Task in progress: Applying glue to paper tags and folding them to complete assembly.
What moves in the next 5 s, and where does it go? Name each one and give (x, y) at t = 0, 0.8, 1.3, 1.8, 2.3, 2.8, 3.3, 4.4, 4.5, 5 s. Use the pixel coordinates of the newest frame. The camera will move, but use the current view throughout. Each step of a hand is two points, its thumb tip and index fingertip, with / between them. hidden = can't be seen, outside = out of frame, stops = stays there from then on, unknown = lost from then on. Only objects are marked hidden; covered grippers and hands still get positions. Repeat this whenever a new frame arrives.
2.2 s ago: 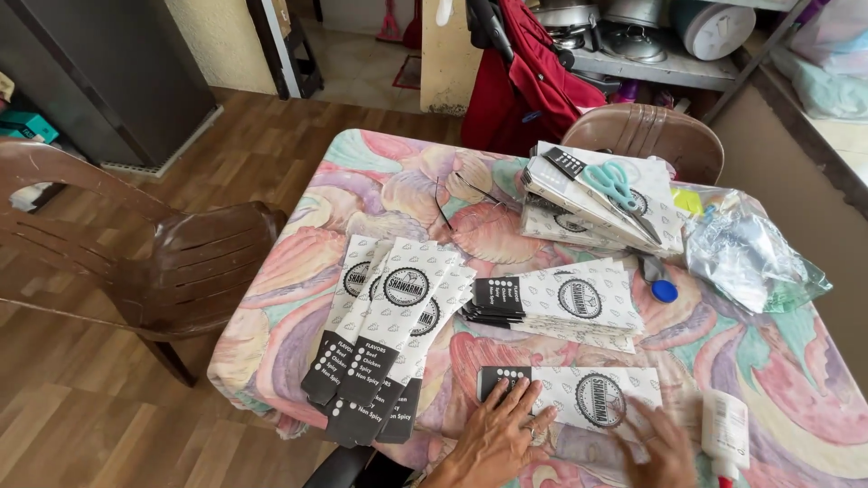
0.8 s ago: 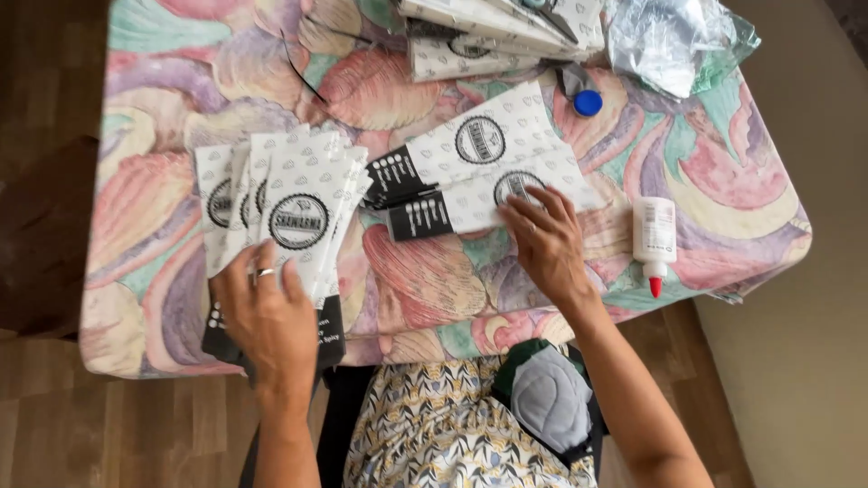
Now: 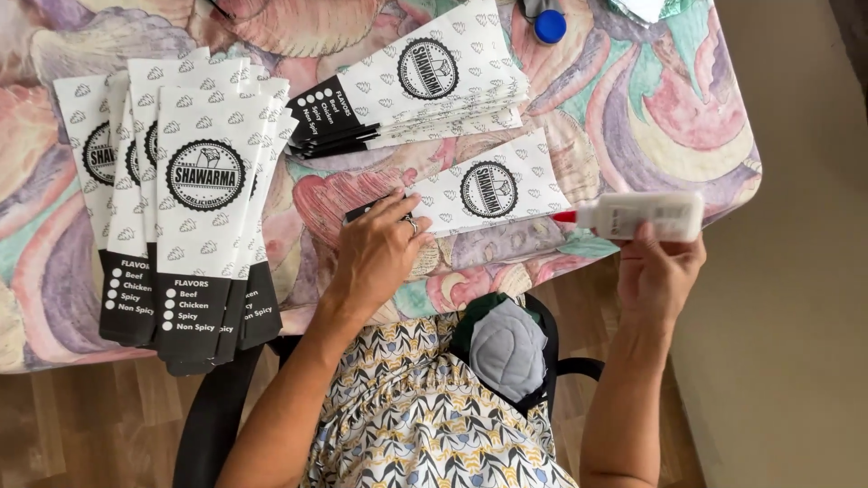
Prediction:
white glue bottle with red tip: (640, 217) (586, 222) (507, 231) (498, 206) (609, 165) stops
black and white shawarma paper tag: (461, 195) (470, 193) (463, 193) (459, 189) (450, 199) (446, 209) (447, 209) (446, 211) (447, 210) (452, 226)
left hand: (428, 237)/(421, 226) (415, 209)/(413, 211) (408, 198)/(407, 209) (419, 205)/(426, 204) (398, 241)/(422, 217) (376, 266)/(374, 265) (380, 269)/(379, 266) (410, 243)/(361, 202) (415, 246)/(357, 204) (443, 275)/(412, 241)
right hand: (643, 224)/(663, 209) (577, 229)/(615, 213) (499, 240)/(524, 220) (502, 208)/(520, 192) (586, 172)/(584, 173) (515, 227)/(506, 228) (514, 225)/(507, 227) (456, 239)/(454, 163) (472, 231)/(483, 148) (467, 107)/(468, 79)

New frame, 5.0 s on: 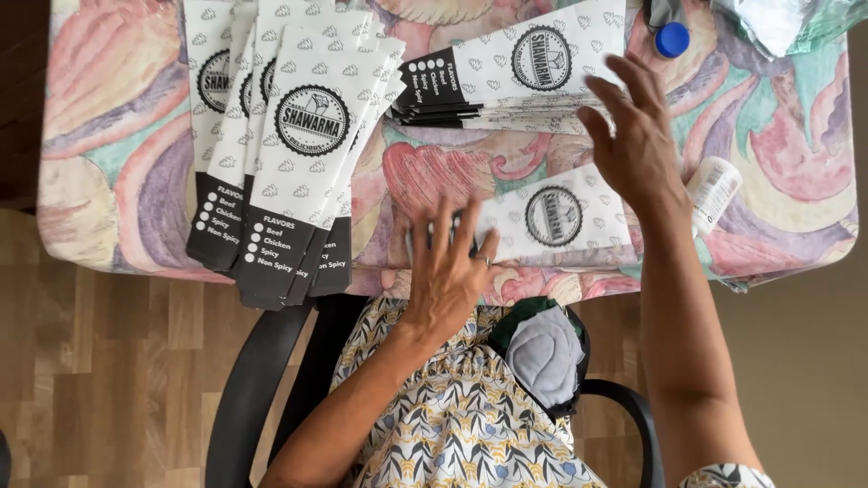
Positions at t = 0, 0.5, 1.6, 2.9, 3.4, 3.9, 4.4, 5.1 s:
white glue bottle with red tip: (709, 197) (709, 197) (650, 230) (516, 226) (551, 213) (706, 196) (703, 202) (703, 202)
black and white shawarma paper tag: (525, 222) (319, 134) (312, 149) stops
black and white shawarma paper tag: (513, 65) (521, 186) (531, 192) (531, 188) (530, 181) (524, 196) stops
left hand: (506, 269)/(488, 229) (265, 157)/(230, 129) (481, 180)/(469, 194) (484, 179)/(470, 186) (486, 176)/(479, 179) (497, 237)/(478, 206) (469, 235)/(475, 231) (457, 232)/(451, 236)
right hand: (579, 106)/(585, 77) (558, 218)/(547, 201) (636, 241)/(684, 224) (501, 242)/(533, 222) (553, 222)/(563, 219) (715, 193)/(766, 181) (582, 231)/(570, 231) (586, 226)/(576, 232)

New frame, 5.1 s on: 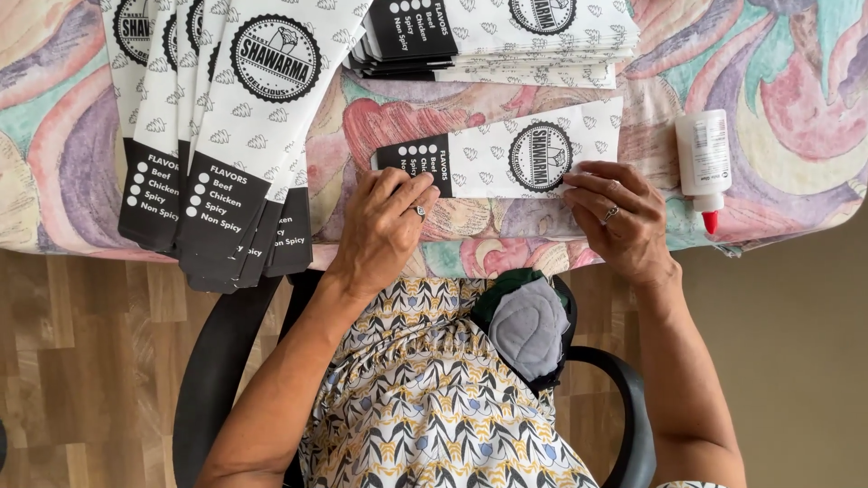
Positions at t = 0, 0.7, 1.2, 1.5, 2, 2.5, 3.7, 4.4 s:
white glue bottle with red tip: (704, 161) (704, 161) (704, 161) (704, 161) (704, 161) (704, 161) (703, 168) (648, 181)
black and white shawarma paper tag: (505, 159) (504, 157) (507, 158) (505, 155) (501, 157) (501, 157) (241, 102) (241, 102)
black and white shawarma paper tag: (499, 14) (499, 14) (499, 14) (499, 14) (499, 14) (499, 14) (522, 147) (520, 143)
left hand: (432, 199)/(427, 203) (446, 192)/(423, 197) (469, 186)/(404, 131) (483, 191)/(434, 124) (386, 200)/(358, 135) (499, 225)/(473, 163) (470, 199)/(471, 174) (459, 146)/(453, 150)
right hand: (574, 189)/(562, 196) (530, 192)/(542, 112) (539, 198)/(577, 93) (526, 220)/(578, 104) (569, 243)/(601, 159) (596, 192)/(603, 158) (705, 157)/(751, 128) (647, 193)/(679, 200)

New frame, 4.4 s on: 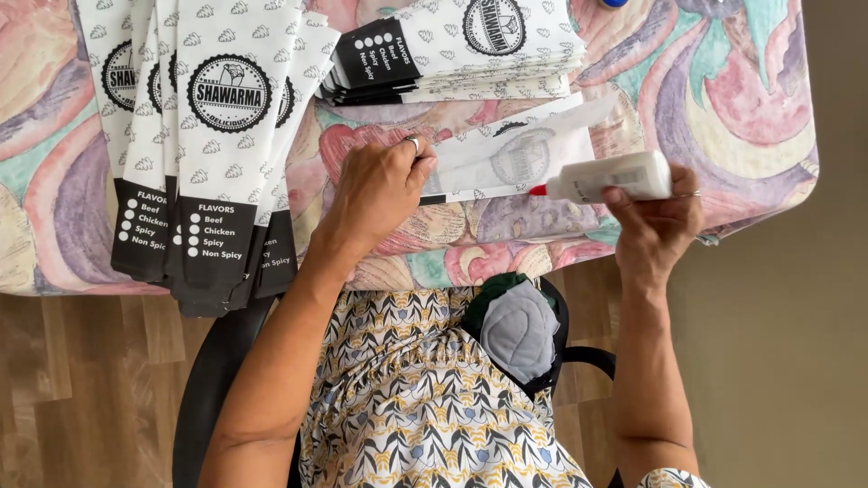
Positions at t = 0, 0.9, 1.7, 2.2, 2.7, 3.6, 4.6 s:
white glue bottle with red tip: (608, 179) (646, 183) (590, 147) (670, 141) (671, 157) stops
black and white shawarma paper tag: (491, 156) (492, 155) (490, 149) (488, 158) (484, 159) (486, 161) (241, 150)
black and white shawarma paper tag: (458, 37) (458, 37) (458, 37) (458, 37) (458, 37) (458, 37) (487, 110)
left hand: (432, 162)/(427, 166) (428, 154)/(419, 163) (441, 168)/(430, 169) (454, 188)/(427, 207) (449, 196)/(448, 178) (511, 248)/(488, 186) (202, 145)/(191, 127)
right hand: (609, 190)/(639, 194) (647, 188)/(677, 222) (601, 150)/(635, 129) (636, 134)/(640, 137) (552, 186)/(569, 138) (531, 164)/(568, 96) (516, 136)/(497, 129)

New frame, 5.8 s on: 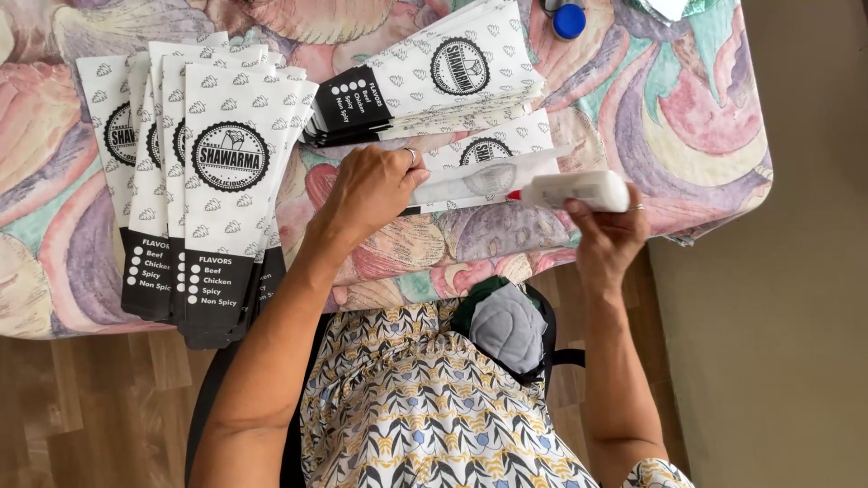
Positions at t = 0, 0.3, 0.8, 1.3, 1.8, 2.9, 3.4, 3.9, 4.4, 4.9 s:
white glue bottle with red tip: (572, 191) (622, 188) (538, 199) (401, 201) (624, 167) (623, 172) (623, 172) (623, 172) (624, 159) (658, 179)
black and white shawarma paper tag: (468, 172) (468, 170) (463, 170) (465, 170) (454, 170) (451, 172) (454, 171) (350, 180) (323, 112) (357, 105)
black and white shawarma paper tag: (427, 79) (427, 79) (427, 79) (427, 79) (427, 79) (427, 79) (427, 79) (432, 59) (452, 172) (461, 170)
left hand: (422, 174)/(414, 185) (422, 171)/(416, 180) (418, 162)/(410, 172) (419, 166)/(407, 173) (430, 205)/(430, 186) (390, 247)/(356, 191) (465, 257)/(440, 197) (291, 214)/(287, 213) (350, 171)/(335, 154) (434, 209)/(426, 197)
right hand: (568, 201)/(603, 184) (617, 195)/(646, 185) (535, 206)/(565, 188) (406, 214)/(422, 188) (643, 153)/(663, 138) (466, 194)/(468, 139) (574, 164)/(554, 101) (464, 109)/(442, 73) (617, 158)/(640, 137) (662, 184)/(687, 174)

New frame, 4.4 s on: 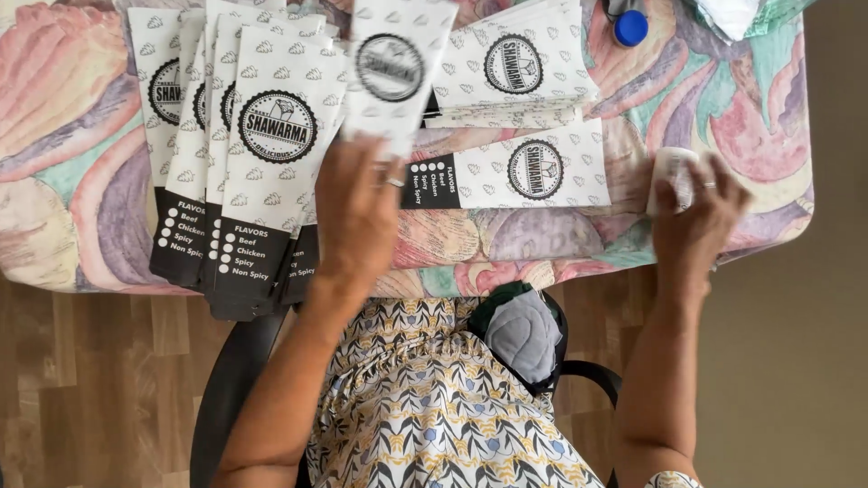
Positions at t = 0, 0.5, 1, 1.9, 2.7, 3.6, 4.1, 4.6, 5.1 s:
white glue bottle with red tip: (674, 180) (708, 204) (634, 216) (539, 211) (679, 188) stops
black and white shawarma paper tag: (384, 98) (420, 95) (420, 95) (420, 95) (420, 95) (420, 95) (420, 95) (420, 95) (374, 119)
black and white shawarma paper tag: (502, 174) (505, 172) (512, 170) (503, 172) (498, 173) (515, 168) (504, 171) (487, 254) (237, 147)
left hand: (398, 161)/(386, 142) (469, 209)/(463, 195) (470, 185)/(455, 191) (473, 168)/(454, 176) (459, 189)/(458, 206) (463, 201)/(466, 183) (486, 248)/(432, 173) (446, 279)/(450, 274) (208, 172)/(184, 164)
right hand: (663, 178)/(689, 159) (708, 209)/(736, 203) (623, 221)/(662, 211) (543, 226)/(564, 206) (703, 169)/(715, 169) (484, 201)/(480, 163) (558, 176)/(577, 125) (534, 127)/(534, 102) (404, 149)/(396, 125)

